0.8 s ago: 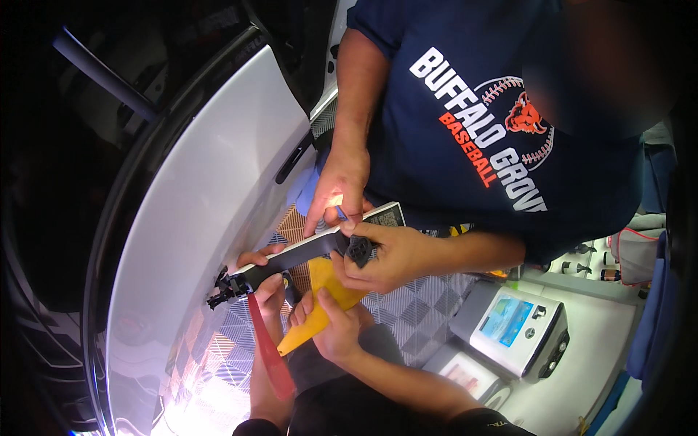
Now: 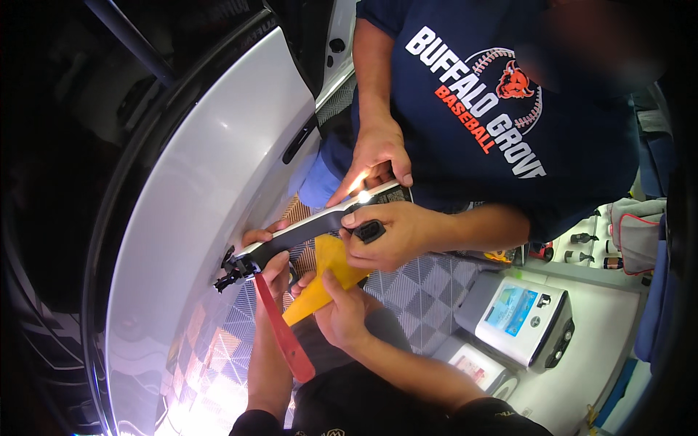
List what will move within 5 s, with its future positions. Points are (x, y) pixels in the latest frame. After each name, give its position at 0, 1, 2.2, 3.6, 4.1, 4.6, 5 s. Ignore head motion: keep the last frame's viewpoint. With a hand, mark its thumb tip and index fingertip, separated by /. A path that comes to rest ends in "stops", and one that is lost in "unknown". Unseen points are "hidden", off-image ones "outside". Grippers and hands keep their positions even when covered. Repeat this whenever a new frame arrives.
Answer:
white and black car door handle: (316, 226) (312, 213) (307, 204) (337, 215) (350, 205) (373, 207) (404, 183)
wide yellow plastic pry tool: (327, 278) (331, 259) (311, 257) (311, 257) (297, 224) hidden hidden
left hand: (282, 254)/(264, 230) (285, 238)/(276, 211) (268, 241)/(247, 215) (358, 250)/(349, 219) (355, 260)/(338, 231) (332, 242)/(323, 204) (378, 222)/(418, 186)
right hand: (330, 271)/(315, 263) (328, 273)/(318, 251) (469, 315)/(465, 308) (418, 251)/(431, 201) (424, 244)/(424, 182) (428, 264)/(428, 193) (437, 232)/(427, 183)

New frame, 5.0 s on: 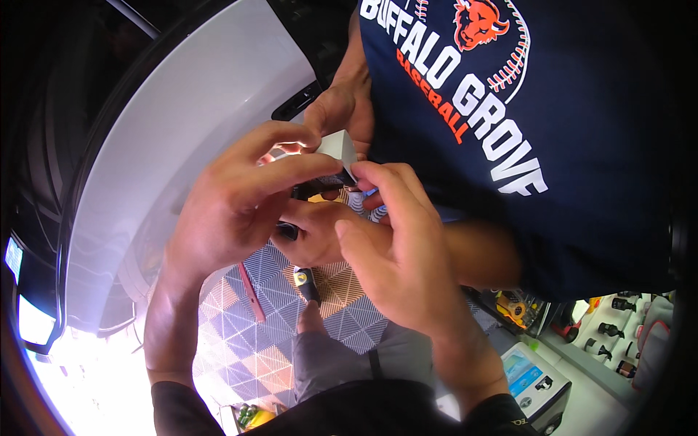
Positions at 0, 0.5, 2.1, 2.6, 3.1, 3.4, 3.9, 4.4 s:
white and black car door handle: (322, 158) (329, 151) (223, 138) (253, 157) (287, 163) (284, 164) (303, 156) (316, 154)
thin yellow pry stick: hidden hidden (492, 307) (490, 313) (488, 326) (371, 194) (367, 183) (376, 163)
left hand: (291, 192)/(330, 163) (297, 204)/(333, 177) (216, 97)/(231, 81) (240, 116)/(245, 88) (288, 107)/(299, 127) (283, 114)/(330, 134) (310, 145)/(338, 139) (319, 142)/(335, 141)
right hand: (352, 224)/(361, 168) (365, 253)/(369, 202) (516, 306)/(515, 303) (495, 310)/(493, 309) (487, 330)/(491, 324) (381, 226)/(379, 204) (375, 207)/(375, 198) (382, 175)/(386, 173)

